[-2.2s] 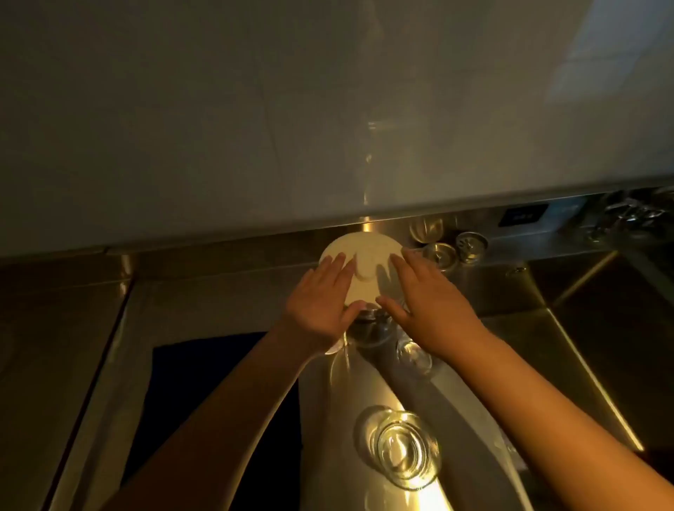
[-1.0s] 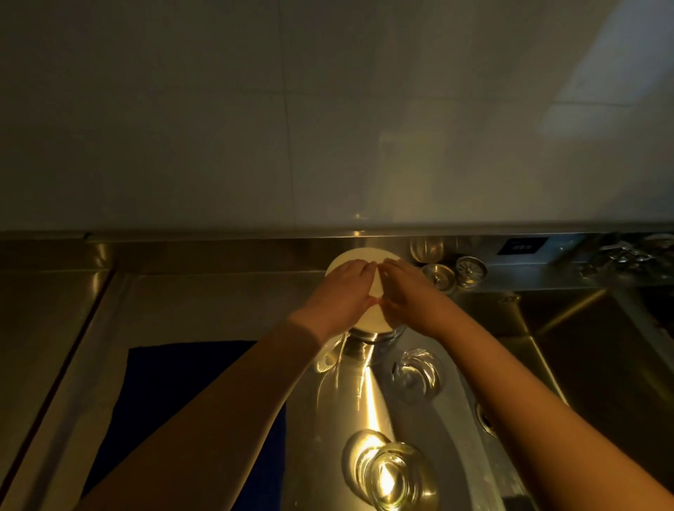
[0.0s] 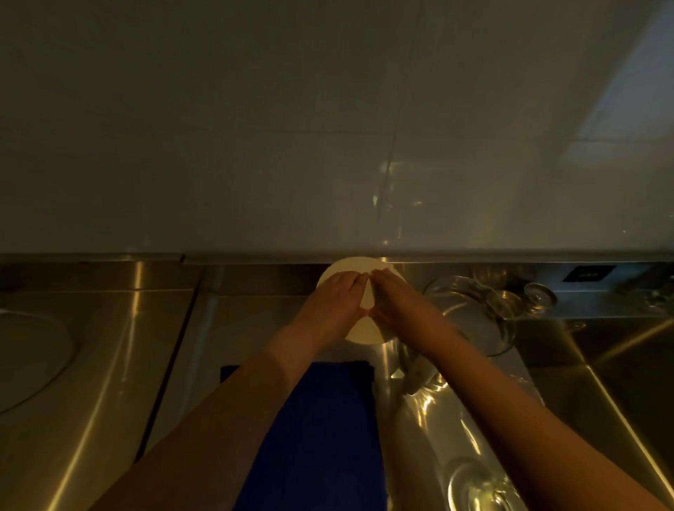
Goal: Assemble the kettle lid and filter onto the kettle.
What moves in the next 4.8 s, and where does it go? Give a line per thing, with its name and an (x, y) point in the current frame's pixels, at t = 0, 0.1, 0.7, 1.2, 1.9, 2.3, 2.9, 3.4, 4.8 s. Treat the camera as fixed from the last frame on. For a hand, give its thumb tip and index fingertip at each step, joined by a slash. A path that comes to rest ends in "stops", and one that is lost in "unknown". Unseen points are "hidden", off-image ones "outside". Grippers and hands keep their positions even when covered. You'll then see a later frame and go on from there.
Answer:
round cream kettle lid: (362, 299) (350, 304) (334, 336) (335, 325) stops
glass kettle with cream handle and base: (461, 329) (461, 329) (461, 329) (461, 329) (461, 329) (461, 329) (472, 345) (452, 387) (350, 462)
left hand: (372, 305)/(369, 264) (358, 312)/(356, 272) (332, 338)/(340, 310) (336, 339)/(341, 301) (481, 364)/(483, 322) (475, 364)/(476, 343) (470, 361)/(477, 338) (457, 395)/(457, 371) (345, 499)/(388, 442)
right hand: (361, 305)/(364, 272) (347, 312)/(350, 281) (338, 336)/(344, 320) (342, 335)/(345, 310) (489, 376)/(486, 329) (494, 376)/(483, 357) (490, 372)/(481, 355) (474, 409)/(462, 396) (344, 487)/(408, 416)

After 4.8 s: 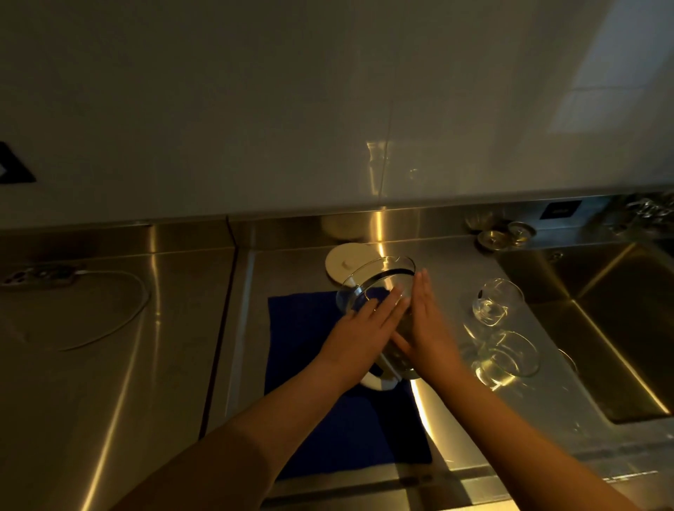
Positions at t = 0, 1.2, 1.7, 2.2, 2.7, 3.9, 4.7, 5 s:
glass kettle with cream handle and base: (381, 316) (356, 322) (348, 317) (349, 316) (349, 314) (350, 303) (368, 290) (359, 285)
left hand: (380, 338)/(407, 287) (335, 346)/(337, 292) (363, 351)/(370, 279) (363, 347)/(374, 276) (368, 345)/(375, 274) (360, 339)/(365, 320) (382, 313)/(385, 292) (371, 308)/(377, 278)
right hand: (378, 330)/(419, 273) (346, 349)/(349, 282) (370, 360)/(388, 282) (372, 348)/(385, 274) (380, 341)/(377, 270) (379, 356)/(381, 283) (396, 327)/(389, 256) (386, 319)/(374, 242)

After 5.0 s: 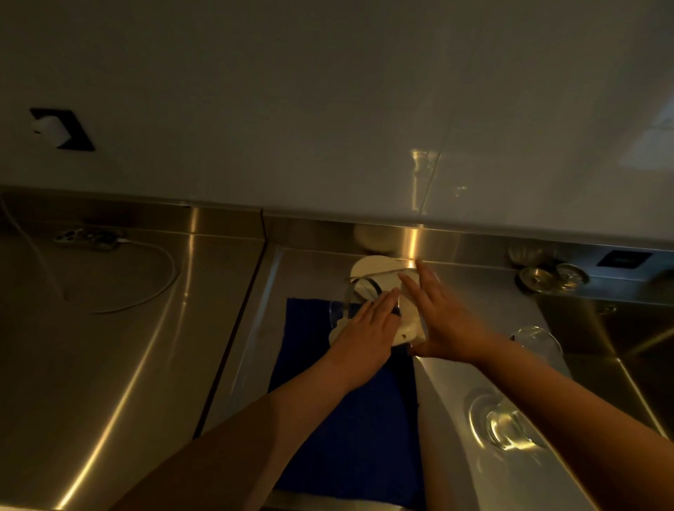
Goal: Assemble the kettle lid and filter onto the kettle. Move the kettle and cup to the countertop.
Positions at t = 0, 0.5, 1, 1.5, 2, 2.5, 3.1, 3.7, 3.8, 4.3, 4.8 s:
glass kettle with cream handle and base: (380, 308) (365, 296) (366, 296) (380, 306) (371, 306) stops
clear glass cup: (515, 425) (515, 425) (515, 425) (515, 425) (515, 425) (515, 425) (515, 425) (515, 425) (515, 425) (535, 425) (480, 431)
left hand: (389, 337)/(400, 306) (348, 341)/(388, 296) (360, 336)/(390, 297) (367, 331)/(390, 298) (332, 326)/(362, 285) (352, 327)/(366, 289) (473, 377)/(475, 328) (554, 439)/(545, 383) (557, 441)/(547, 382) (544, 455)/(544, 386) (481, 460)/(495, 388)
right hand: (403, 351)/(405, 269) (373, 341)/(406, 262) (379, 329)/(396, 256) (384, 328)/(395, 264) (349, 313)/(376, 272) (351, 313)/(376, 275) (476, 399)/(484, 348) (541, 451)/(551, 386) (544, 450)/(551, 385) (534, 460)/(539, 387) (470, 463)/(481, 396)

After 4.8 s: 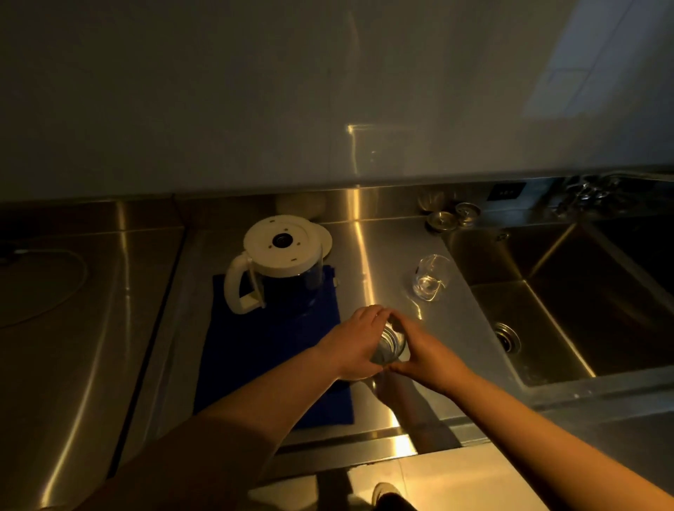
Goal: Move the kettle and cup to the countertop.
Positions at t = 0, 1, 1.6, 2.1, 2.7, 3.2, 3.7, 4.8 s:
round cream kettle lid: (322, 240) (322, 240) (322, 240) (322, 240) (322, 240) (322, 240) (322, 240) (297, 251)
clear glass cup: (388, 341) (324, 370) (320, 369) (299, 355) (263, 364) (249, 345) stops
small clear glass with dark mark: (431, 277) (431, 277) (431, 277) (431, 277) (431, 277) (431, 277) (431, 277) (407, 261)
left hand: (388, 363)/(393, 303) (290, 380)/(316, 340) (292, 374)/(312, 329) (286, 378)/(289, 324) (251, 358)/(252, 319) (307, 345)/(308, 305) (393, 273)/(388, 241) (328, 238)/(306, 228)
right hand: (376, 365)/(381, 310) (307, 389)/(320, 340) (311, 384)/(316, 344) (275, 374)/(280, 331) (264, 376)/(252, 341) (317, 357)/(315, 326) (424, 280)/(425, 257) (398, 262)/(398, 236)

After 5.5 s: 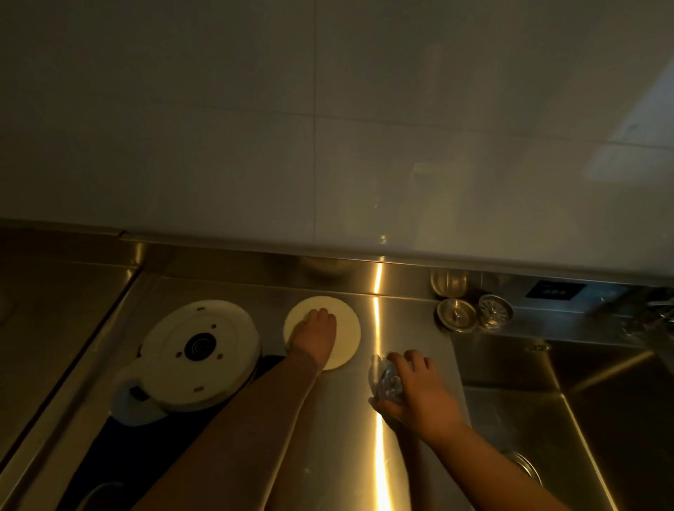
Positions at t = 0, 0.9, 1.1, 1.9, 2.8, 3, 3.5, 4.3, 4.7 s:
round cream kettle lid: (322, 332) outside outside hidden outside outside outside outside outside
small clear glass with dark mark: (392, 381) (48, 454) outside hidden outside outside outside outside outside
left hand: (325, 331)/(328, 312) outside outside unknown
right hand: (370, 397)/(385, 349) outside outside unknown

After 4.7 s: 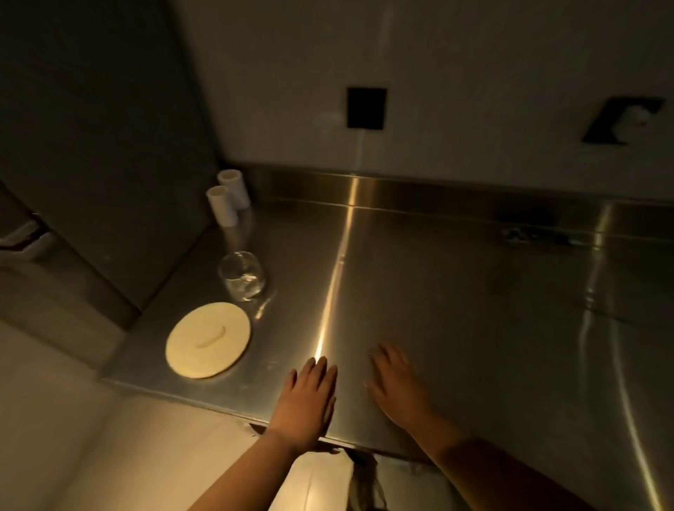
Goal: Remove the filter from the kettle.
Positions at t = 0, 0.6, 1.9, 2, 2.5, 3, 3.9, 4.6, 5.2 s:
left hand: (331, 406)/(327, 390) (573, 487)/(543, 467) outside outside outside outside outside outside outside
right hand: (366, 370)/(369, 340) outside/(646, 481) outside outside outside outside outside outside outside

